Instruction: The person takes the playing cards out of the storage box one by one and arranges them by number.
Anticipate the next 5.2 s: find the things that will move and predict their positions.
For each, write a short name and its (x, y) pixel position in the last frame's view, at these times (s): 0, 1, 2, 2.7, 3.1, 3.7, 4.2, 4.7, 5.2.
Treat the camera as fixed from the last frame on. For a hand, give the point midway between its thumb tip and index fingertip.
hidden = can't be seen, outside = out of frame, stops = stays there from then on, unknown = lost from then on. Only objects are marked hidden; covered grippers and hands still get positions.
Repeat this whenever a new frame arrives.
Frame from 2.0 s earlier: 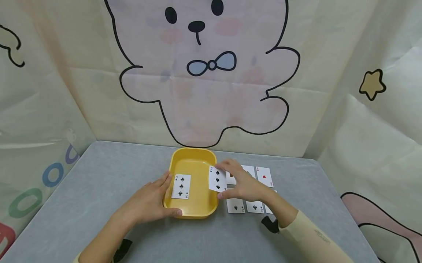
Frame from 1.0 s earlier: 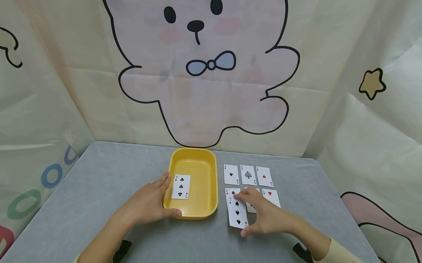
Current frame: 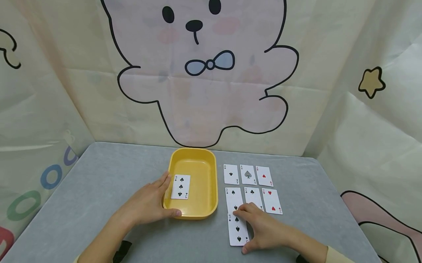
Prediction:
right hand: (239, 235) (241, 228) (222, 163) (191, 167) (180, 175) (179, 185) (180, 189) (180, 188) (180, 184)

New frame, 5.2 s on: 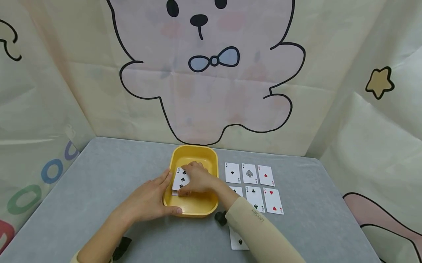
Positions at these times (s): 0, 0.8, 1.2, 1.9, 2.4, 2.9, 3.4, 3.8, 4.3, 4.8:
three of clubs card: (183, 180) (190, 172) (193, 171) (211, 171) (225, 176) (238, 188) (247, 202) (255, 215) (262, 228) (262, 231)
right hand: (181, 181) (187, 173) (192, 172) (209, 173) (223, 178) (238, 188) (247, 204) (254, 217) (262, 231) (262, 235)

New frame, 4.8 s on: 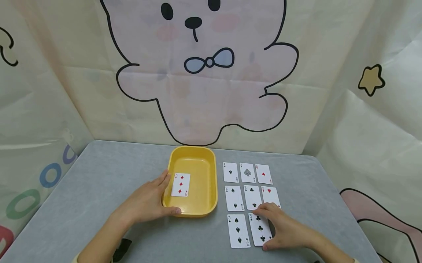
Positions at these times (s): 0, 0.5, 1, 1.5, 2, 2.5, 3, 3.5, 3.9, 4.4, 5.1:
right hand: (260, 233) (261, 229) (259, 205) (247, 190) (230, 180) (216, 174) (197, 175) (183, 182) (179, 186) stops

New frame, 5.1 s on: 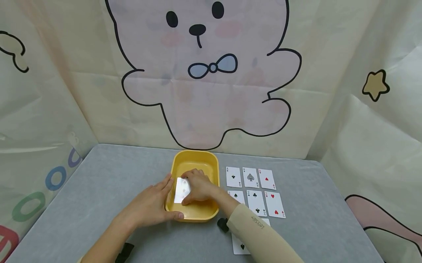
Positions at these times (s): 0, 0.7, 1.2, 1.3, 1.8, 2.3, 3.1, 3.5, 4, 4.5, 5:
three of diamonds card: (183, 191) (184, 192) (183, 192) (183, 192) (183, 194) (190, 189) (205, 187) (219, 187) (235, 190) (251, 196) (267, 206)
right hand: (183, 192) (184, 192) (182, 193) (183, 194) (182, 195) (189, 190) (204, 189) (218, 189) (234, 191) (251, 197) (266, 207)

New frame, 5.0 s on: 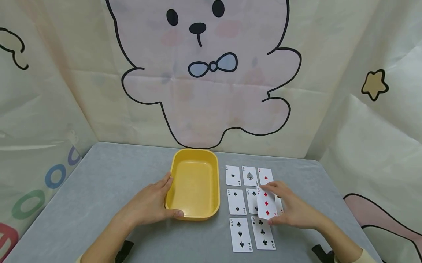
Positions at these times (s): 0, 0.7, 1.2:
three of diamonds card: (266, 204) (283, 223) (285, 232)
right hand: (266, 206) (284, 225) (287, 236)

